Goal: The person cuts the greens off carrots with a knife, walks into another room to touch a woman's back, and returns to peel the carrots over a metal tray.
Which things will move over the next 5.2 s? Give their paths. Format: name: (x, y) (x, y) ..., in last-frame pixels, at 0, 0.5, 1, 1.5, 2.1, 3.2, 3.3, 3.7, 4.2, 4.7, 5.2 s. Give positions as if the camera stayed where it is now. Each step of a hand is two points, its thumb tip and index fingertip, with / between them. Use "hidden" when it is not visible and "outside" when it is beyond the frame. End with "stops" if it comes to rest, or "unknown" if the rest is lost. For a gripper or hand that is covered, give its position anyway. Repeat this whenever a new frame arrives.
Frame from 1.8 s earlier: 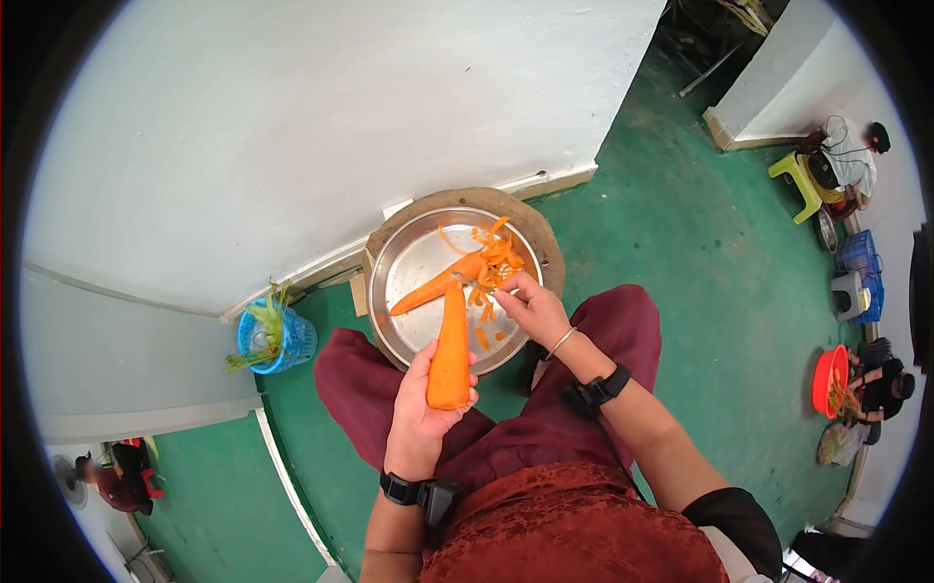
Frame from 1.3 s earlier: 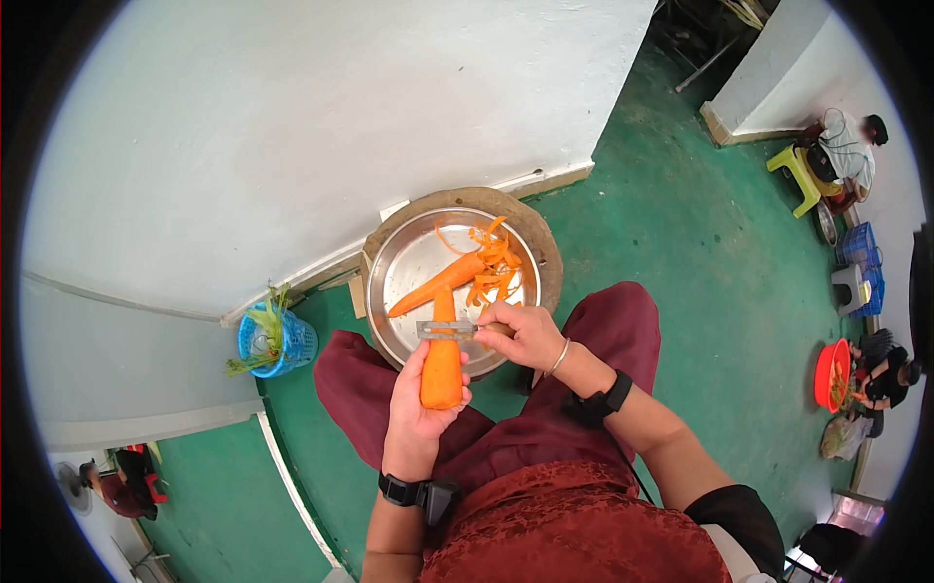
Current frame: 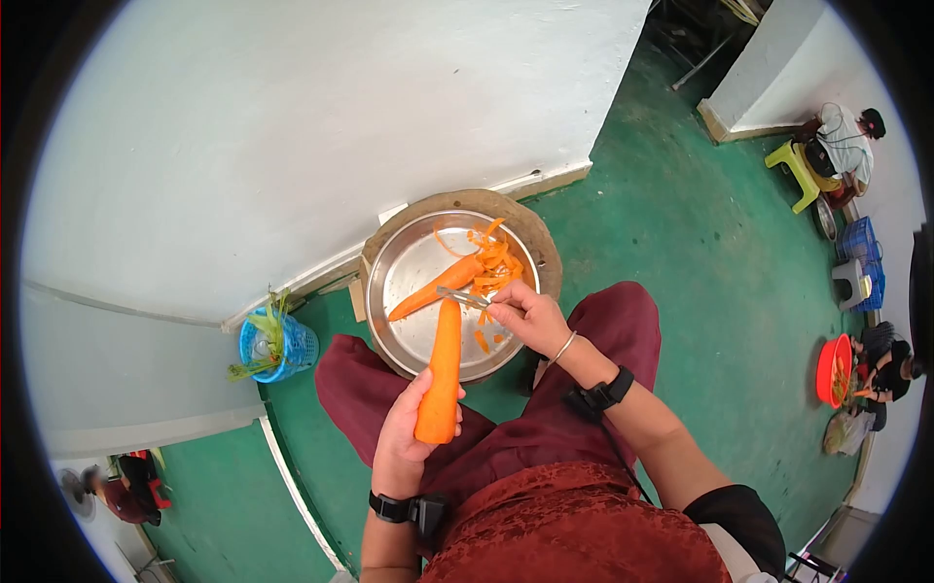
thick orange carrot: (442, 373) (442, 376) (439, 366) (435, 349) (438, 349) (437, 351) (437, 352) (441, 361) (440, 355) (441, 363) (437, 355)
metal vegetable peeler: (471, 299) (484, 299) (486, 280) (457, 359) (450, 381) (442, 390) (444, 387) (466, 330) (439, 384) (463, 321) (444, 387)
left hand: (423, 372)/(451, 376) (421, 383)/(447, 370) (422, 370)/(446, 361) (411, 341)/(440, 335) (418, 342)/(444, 339) (417, 345)/(445, 339) (418, 345)/(445, 338) (421, 351)/(449, 347) (418, 344)/(441, 342) (418, 353)/(446, 352) (416, 346)/(441, 339)
right hand: (493, 311)/(499, 305) (500, 306)/(511, 304) (507, 296)/(512, 294) (488, 370)/(492, 352) (480, 388)/(483, 369) (475, 396)/(477, 379) (474, 394)/(476, 377) (487, 343)/(493, 333) (470, 390)/(476, 375) (485, 331)/(492, 324) (473, 393)/(474, 376)

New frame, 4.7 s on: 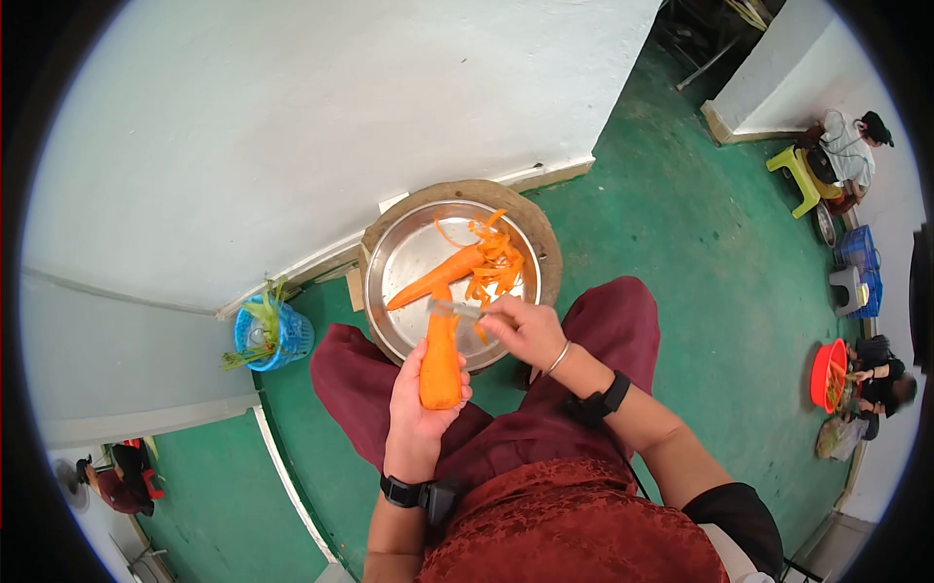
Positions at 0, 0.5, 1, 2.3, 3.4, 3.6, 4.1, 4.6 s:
thick orange carrot: (441, 353) (437, 345) (433, 349) (436, 359) (436, 362) (433, 363) (432, 369) (418, 374)
metal vegetable peeler: (464, 310) (444, 377) (443, 352) (472, 275) (474, 283) (484, 277) (464, 294) (483, 282)
left hand: (418, 343)/(446, 342) (416, 336)/(441, 328) (414, 343)/(442, 334) (412, 360)/(444, 358) (414, 362)/(445, 363) (410, 367)/(442, 363) (410, 367)/(452, 354) (393, 382)/(436, 364)
right hand: (487, 322)/(493, 315) (474, 384)/(476, 367) (471, 359)/(474, 344) (495, 293)/(498, 289) (491, 300)/(501, 292) (503, 291)/(513, 286) (487, 310)/(495, 300) (503, 293)/(509, 291)

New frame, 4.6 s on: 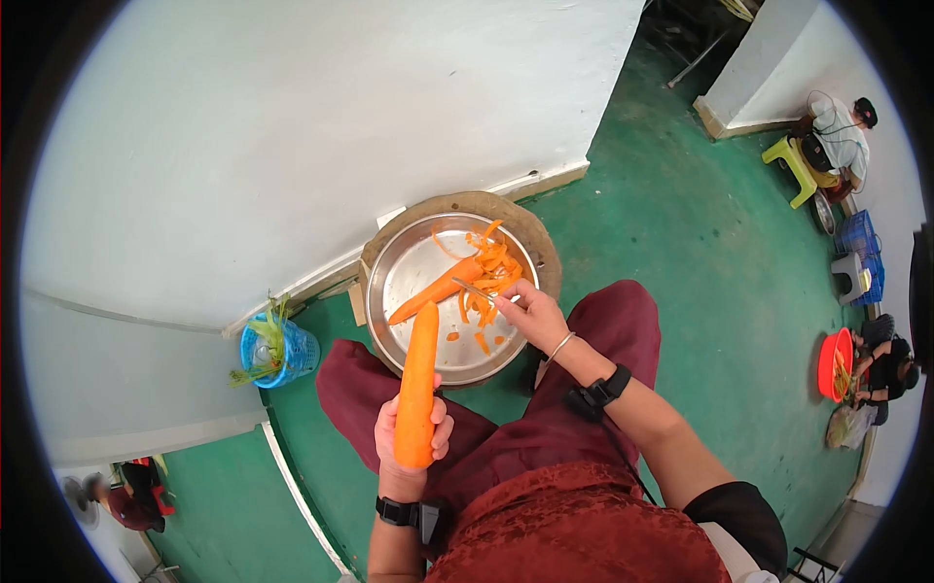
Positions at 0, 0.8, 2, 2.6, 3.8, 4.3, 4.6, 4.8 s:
thick orange carrot: (419, 386) (428, 387) (422, 264) stops
pointed orange carrot: (438, 289) (438, 289) (450, 280) (453, 276) (437, 350) stops
metal vegetable peeler: (480, 293) (470, 305) (508, 283) (507, 279) (439, 367) stops
left hand: (395, 395)/(436, 377) (399, 393)/(449, 382) (453, 285)/(451, 254) (460, 291)/(449, 261) (421, 349)/(438, 342) stops
right hand: (501, 304)/(507, 301) (488, 313)/(499, 309) (533, 298)/(543, 300) (533, 294)/(541, 296) (460, 375)/(467, 362) stops

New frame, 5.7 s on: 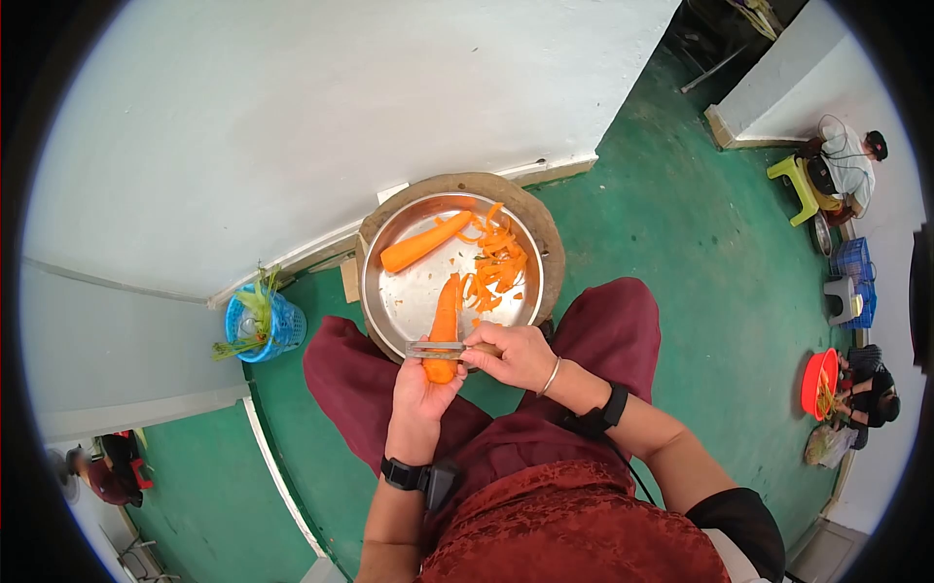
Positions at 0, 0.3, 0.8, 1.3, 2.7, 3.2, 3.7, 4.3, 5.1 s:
pointed orange carrot: (444, 332) (439, 334) (445, 345) (447, 342) (447, 348) (445, 352) (443, 356) (440, 350) (442, 333)
metal vegetable peeler: (445, 350) (442, 347) (468, 296) (454, 331) (455, 329) (453, 328) (468, 302) (485, 277) (453, 363)
right hand: (468, 357)/(475, 348) (466, 353)/(474, 340) (486, 310)/(496, 302) (476, 340)/(483, 329) (476, 338)/(481, 324) (477, 338)/(481, 326) (488, 308)/(495, 297) (503, 288)/(512, 285) (481, 369)/(489, 355)

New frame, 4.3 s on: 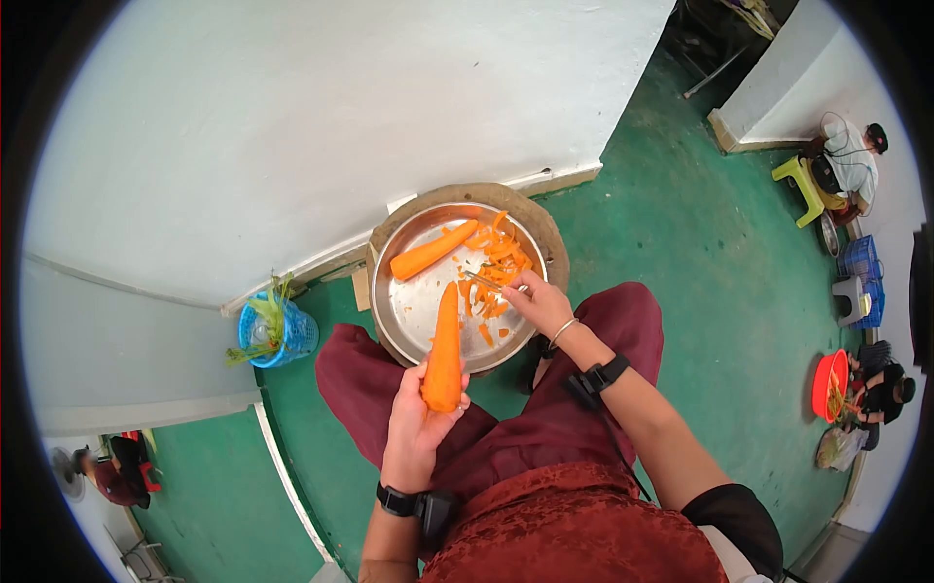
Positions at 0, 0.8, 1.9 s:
metal vegetable peeler: (490, 283) (457, 363) (469, 317)
left hand: (425, 364)/(448, 354) (427, 337)/(451, 332) (436, 344)/(460, 338)
right hand: (507, 292)/(517, 290) (484, 368)/(492, 355) (490, 328)/(498, 317)

